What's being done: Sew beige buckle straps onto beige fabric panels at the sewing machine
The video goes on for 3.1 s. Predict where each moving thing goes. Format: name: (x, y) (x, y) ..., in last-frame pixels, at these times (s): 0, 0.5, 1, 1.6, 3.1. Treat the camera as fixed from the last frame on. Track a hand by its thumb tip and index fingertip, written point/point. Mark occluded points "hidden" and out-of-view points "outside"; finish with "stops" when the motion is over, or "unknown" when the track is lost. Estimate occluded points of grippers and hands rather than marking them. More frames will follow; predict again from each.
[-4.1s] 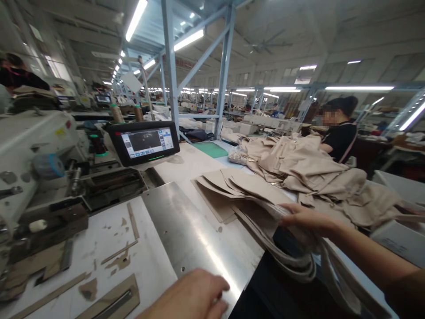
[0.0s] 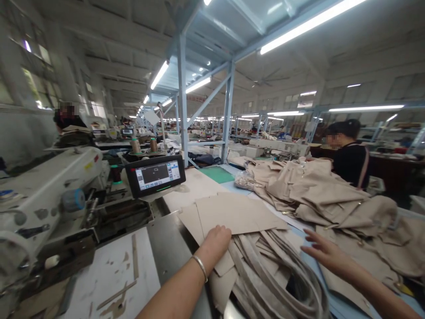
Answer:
beige fabric panel with handle: (234, 215) (218, 223) outside outside outside
left hand: (230, 242)/(228, 239) (202, 248)/(207, 251) outside outside outside
right hand: (296, 248)/(288, 234) (252, 298)/(245, 275) unknown

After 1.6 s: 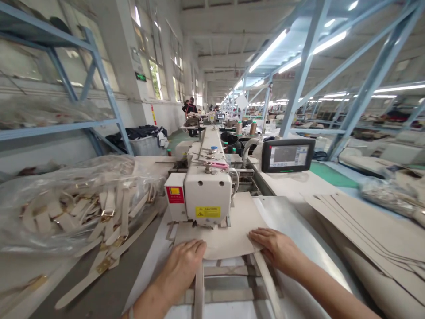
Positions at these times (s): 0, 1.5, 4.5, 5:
beige strap with gold buckle: hidden hidden (109, 261) (104, 243)
left hand: (192, 259)/(207, 251) (182, 252)/(198, 238) (186, 264)/(188, 237) (109, 258)/(122, 251)
right hand: (270, 252)/(248, 237) (246, 254)/(241, 234) unknown

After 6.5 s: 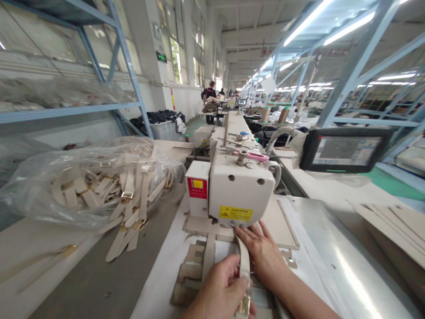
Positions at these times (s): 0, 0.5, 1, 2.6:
beige strap with gold buckle: (244, 282) (243, 282) (241, 283) (236, 285)
left hand: (255, 281)/(252, 274) (254, 279)/(248, 273) (253, 283)/(250, 272) (233, 312)/(242, 281)
right hand: (249, 249)/(234, 230) (245, 238)/(236, 232) (248, 248)/(237, 234) (245, 254)/(231, 241)

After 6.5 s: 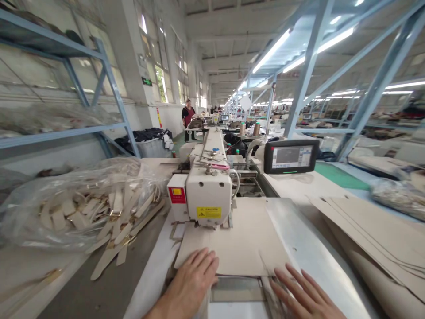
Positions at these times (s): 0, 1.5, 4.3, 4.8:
beige fabric panel with handle: (231, 241) (226, 220) hidden (228, 222)
left hand: (208, 270)/(219, 262) (202, 235)/(202, 230) unknown
right hand: outside/(270, 287) (247, 250)/(245, 233) unknown

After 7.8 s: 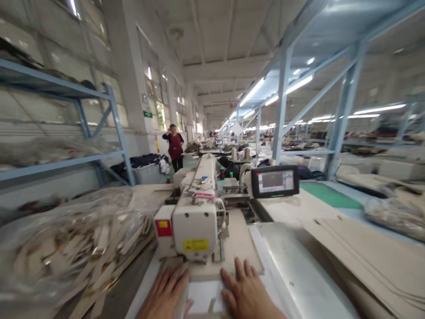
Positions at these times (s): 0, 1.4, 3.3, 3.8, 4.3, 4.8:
beige strap with gold buckle: hidden (105, 290) hidden hidden outside (213, 299)
right hand: (225, 294)/(221, 271) (249, 267)/(243, 266) unknown

